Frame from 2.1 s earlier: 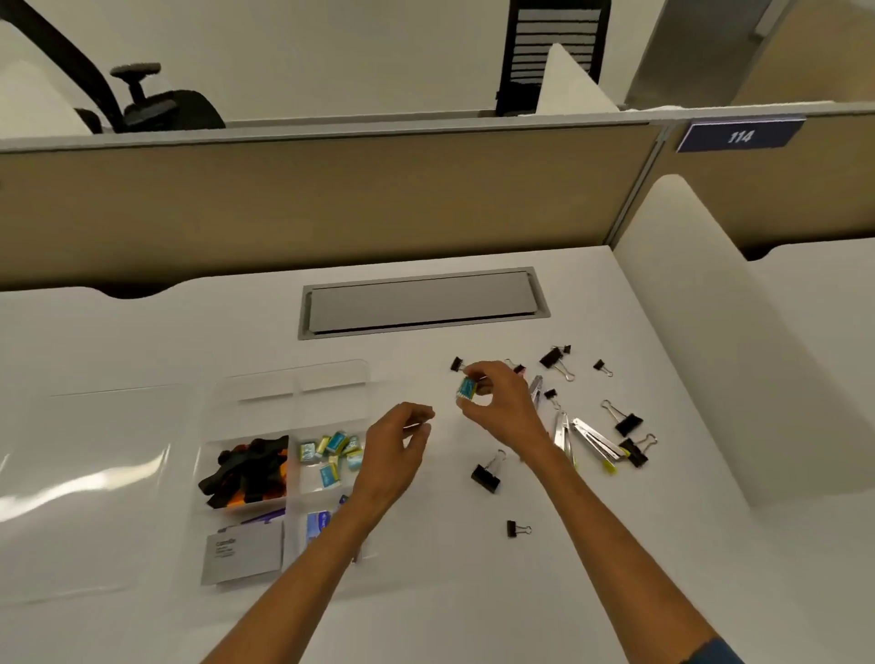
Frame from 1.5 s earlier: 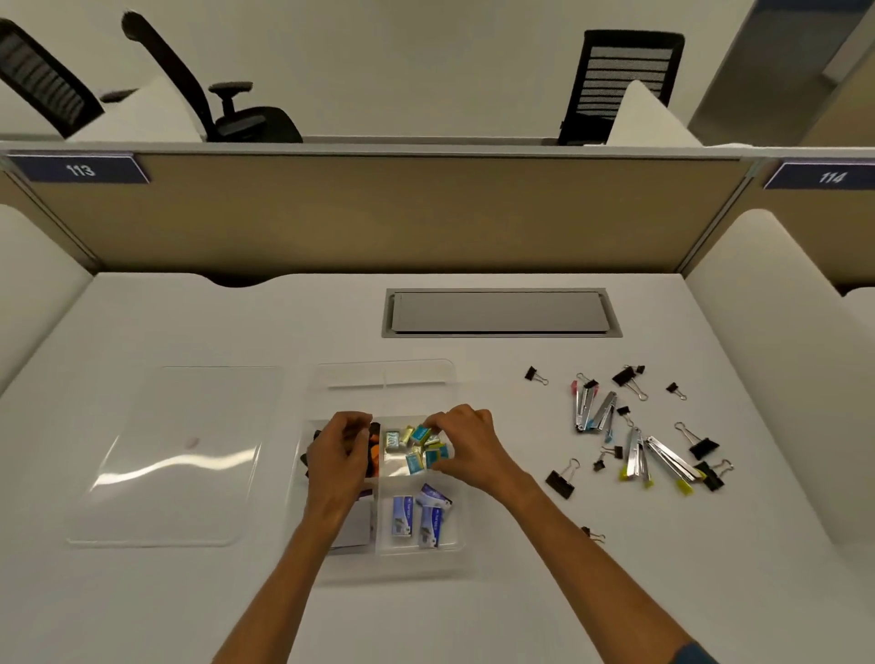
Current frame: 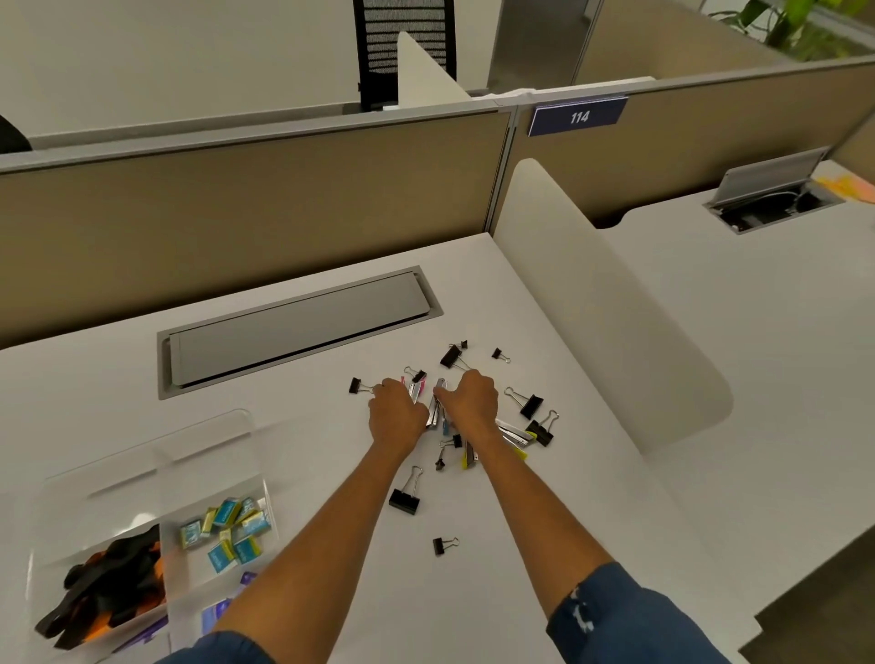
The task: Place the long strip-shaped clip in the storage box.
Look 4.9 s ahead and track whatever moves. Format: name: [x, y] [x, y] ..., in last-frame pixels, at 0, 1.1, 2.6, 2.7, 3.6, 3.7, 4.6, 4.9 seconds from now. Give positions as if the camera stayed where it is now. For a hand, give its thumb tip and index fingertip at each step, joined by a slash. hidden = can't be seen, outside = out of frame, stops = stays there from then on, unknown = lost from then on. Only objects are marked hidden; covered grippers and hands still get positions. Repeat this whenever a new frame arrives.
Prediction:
long metal clips with pink and yellow tips: [417, 387] [412, 390] [476, 432] [455, 425] [112, 488] [128, 484] [135, 501] [119, 518]
long metal clips with blue and yellow tips: [440, 411] [532, 405] [561, 452] [547, 450] [225, 454] [215, 459] [180, 464] [130, 478]
left hand: [414, 412]/[399, 399] [435, 405]/[419, 407] [464, 417]/[472, 415] [446, 417]/[454, 412] [66, 506]/[72, 497] [72, 505]/[83, 493] [79, 529]/[103, 501] [12, 516]/[36, 486]
right hand: [439, 387]/[458, 398] [501, 394]/[510, 391] [545, 428]/[541, 447] [533, 427]/[532, 448] [207, 472]/[226, 470] [199, 479]/[217, 473] [160, 487]/[179, 479] [108, 508]/[133, 487]

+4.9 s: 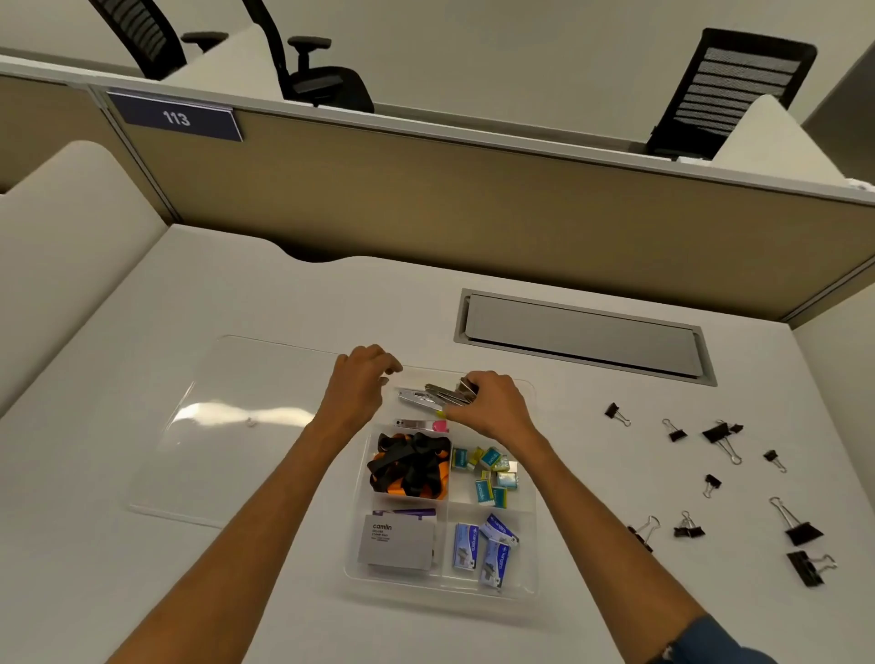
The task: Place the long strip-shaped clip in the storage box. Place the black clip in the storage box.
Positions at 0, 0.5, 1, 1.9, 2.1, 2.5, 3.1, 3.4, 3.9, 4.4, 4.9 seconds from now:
long metal clips with blue and yellow tips: [450, 394] [412, 398] [408, 401] [417, 400] stops
large black binder clip: [718, 435] [718, 435] [718, 435] [718, 435] [718, 435] [718, 435] [718, 435] [718, 435] [718, 435] [702, 442] [698, 443]
large black binder clip: [801, 531] [801, 531] [801, 531] [801, 531] [801, 531] [801, 531] [780, 517] hidden hidden hidden hidden
small black binder clip: [614, 412] [614, 412] [614, 412] [614, 412] [614, 412] [614, 412] [633, 425] [647, 435] hidden hidden hidden
left hand: [377, 379]/[396, 367] [367, 395]/[377, 385] [370, 391]/[382, 378] [597, 453]/[606, 436] [641, 500]/[645, 464] [643, 462]/[612, 403] [690, 457]/[651, 394] [705, 471]/[675, 396] [712, 457]/[711, 409] [700, 451]/[712, 431] [704, 454]/[714, 432]
right hand: [443, 410]/[458, 404] [404, 404]/[421, 388] [405, 404]/[404, 383] [693, 480]/[691, 472] [780, 528]/[786, 515] [788, 556]/[848, 531] [753, 503]/[822, 488] [743, 473]/[808, 451] [715, 449]/[734, 420] [713, 450]/[728, 437] [712, 457]/[727, 446]

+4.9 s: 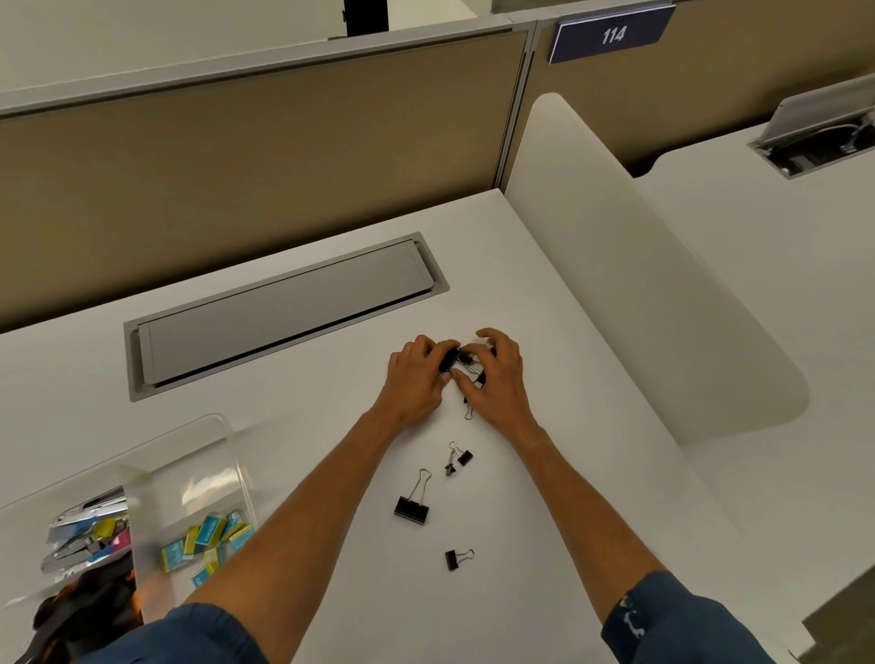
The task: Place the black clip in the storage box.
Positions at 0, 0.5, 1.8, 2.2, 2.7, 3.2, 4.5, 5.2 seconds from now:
large black binder clip: [450, 359] [437, 361] [378, 329] [373, 361] [389, 401] [423, 415] [164, 485] [170, 485]
large black binder clip: hidden [479, 371] [481, 379] [495, 373] [547, 354] [472, 403] [203, 465] hidden
large black binder clip: hidden hidden hidden hidden hidden [489, 386] [213, 449] hidden
small black binder clip: hidden hidden [413, 391] [445, 403] stops
left hand: [449, 372]/[451, 344] [446, 376]/[436, 355] [367, 314]/[397, 329] [368, 352]/[386, 360] [390, 379]/[397, 382] [412, 392]/[433, 385] [50, 493]/[140, 468] outside/[67, 477]
right hand: [457, 372]/[466, 352] [474, 370]/[469, 358] [484, 356]/[495, 382] [490, 354]/[502, 382] [523, 332]/[523, 366] [488, 354]/[469, 374] [214, 426]/[168, 446] [262, 412]/[246, 407]

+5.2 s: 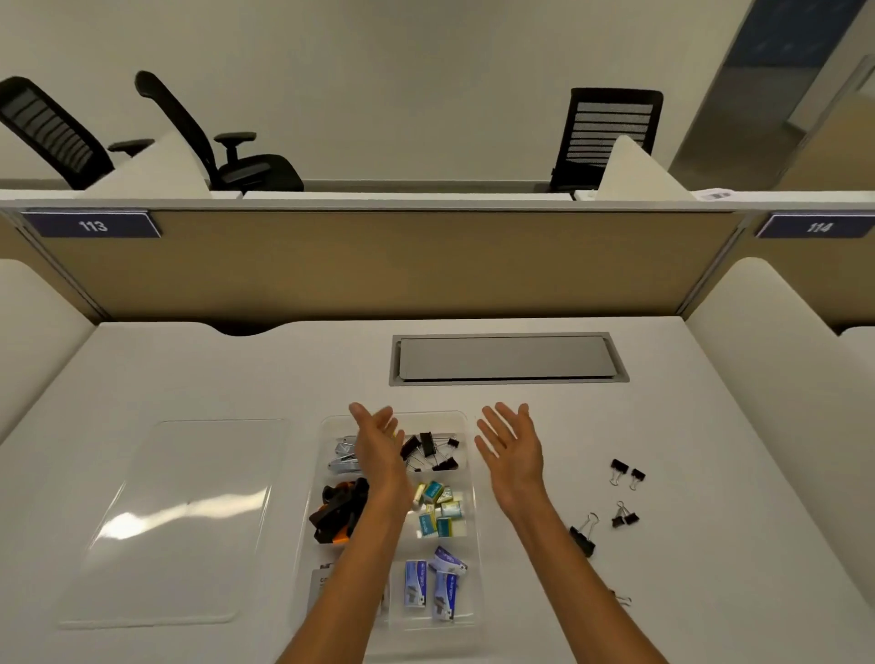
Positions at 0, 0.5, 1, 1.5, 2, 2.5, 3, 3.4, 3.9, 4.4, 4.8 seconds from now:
large black binder clip: [582, 539] [582, 539] [588, 543] [573, 512] [580, 475] hidden hidden hidden [589, 506] [563, 530] [543, 522]
medium black binder clip: [621, 600] [621, 600] [621, 600] [621, 600] [621, 600] [621, 600] [621, 600] [621, 600] [621, 600] [618, 598] [595, 536]
small black binder clip: [637, 476] [637, 476] [637, 476] [637, 476] [637, 476] [640, 476] [640, 479] [682, 513] hidden hidden hidden
pair of small black binder clips: [625, 518] [625, 518] [628, 520] [631, 517] [651, 512] hidden hidden hidden hidden hidden [594, 547]
left hand: [358, 408]/[395, 408] [570, 518]/[584, 490] [600, 555]/[597, 546] [586, 522]/[576, 522] [577, 464]/[596, 466] [635, 461]/[605, 454] [637, 462]/[607, 455] [629, 461]/[624, 476] [591, 483]/[609, 495] [563, 496]/[585, 513] [526, 489]/[560, 491]
right hand: [519, 410]/[498, 406] [669, 500]/[663, 495] [606, 522]/[625, 502] [629, 518]/[639, 511] [661, 505]/[661, 502] [632, 467]/[652, 476] [643, 476]/[651, 484] [691, 489]/[680, 493] [671, 579]/[679, 597] [610, 609]/[619, 598] [609, 522]/[590, 517]

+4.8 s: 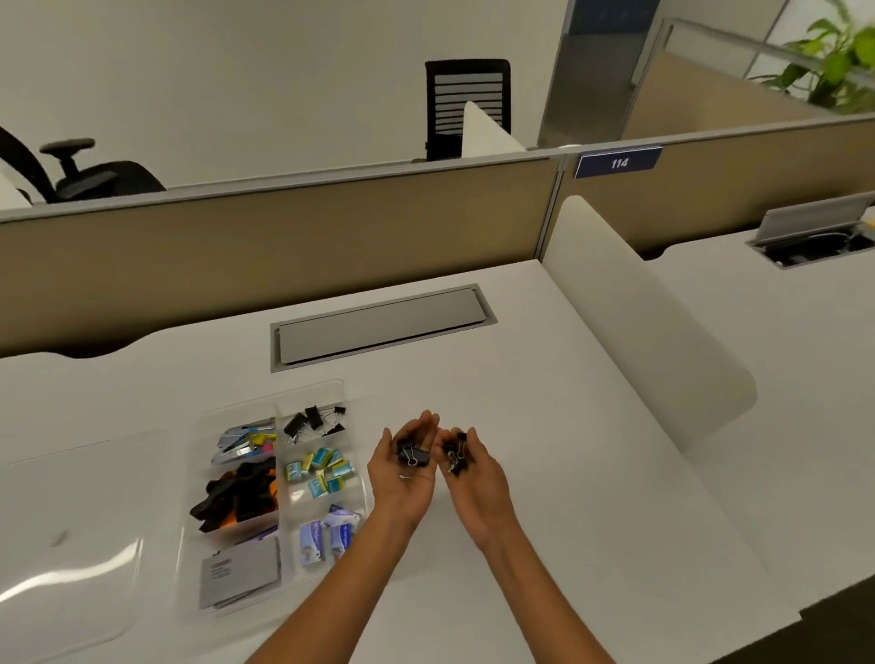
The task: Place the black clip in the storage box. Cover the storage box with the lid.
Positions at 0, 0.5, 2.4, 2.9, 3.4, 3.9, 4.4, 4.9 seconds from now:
large black binder clip: [413, 453] [314, 436] hidden hidden hidden hidden hidden hidden
medium black binder clip: [455, 452] [348, 429] hidden hidden hidden hidden hidden hidden
pair of small black binder clips: [457, 461] [353, 418] hidden hidden hidden hidden hidden hidden
clear plastic lid: [68, 545] [68, 545] [68, 545] [61, 540] [54, 536] [205, 441] [290, 463] [324, 468]
left hand: [392, 428]/[420, 422] [278, 415]/[318, 403] outside unknown
right hand: [460, 435]/[443, 435] [373, 394]/[339, 406] [362, 459]/[360, 452] [365, 471]/[362, 464] [362, 473]/[363, 461] [344, 457]/[344, 444] [280, 425]/[280, 428] [342, 449]/[354, 446]

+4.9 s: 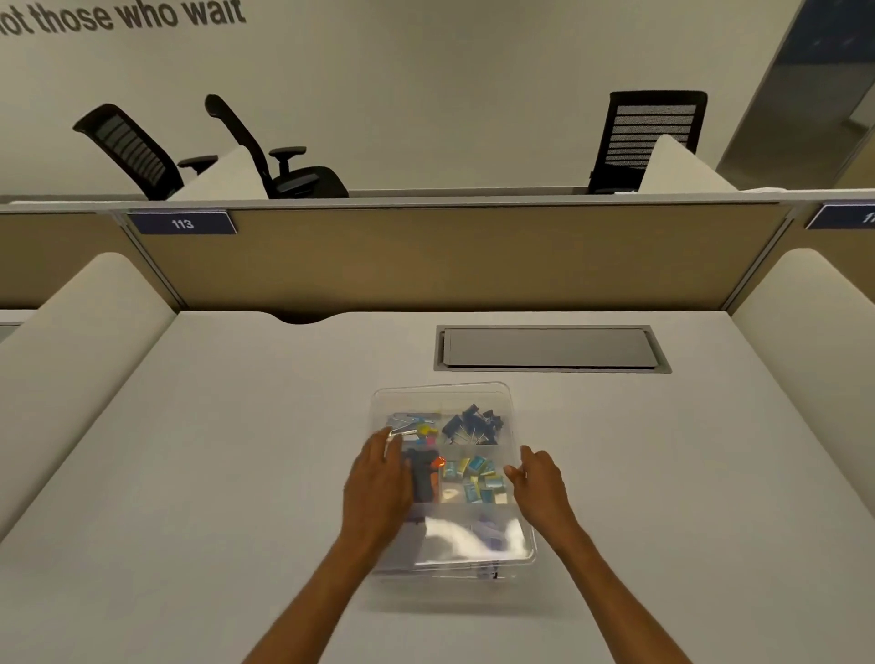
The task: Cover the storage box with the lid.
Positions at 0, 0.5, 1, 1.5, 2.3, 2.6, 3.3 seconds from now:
clear plastic lid: [451, 472] [440, 481] stops
left hand: [418, 470]/[402, 441] [379, 461]/[365, 437] [391, 464]/[381, 433] [426, 454]/[401, 420] [430, 453]/[416, 414] stops
right hand: [508, 464]/[517, 465] [512, 487]/[519, 468] [465, 526]/[495, 459] [445, 450]/[472, 419] [447, 449]/[463, 412] stops

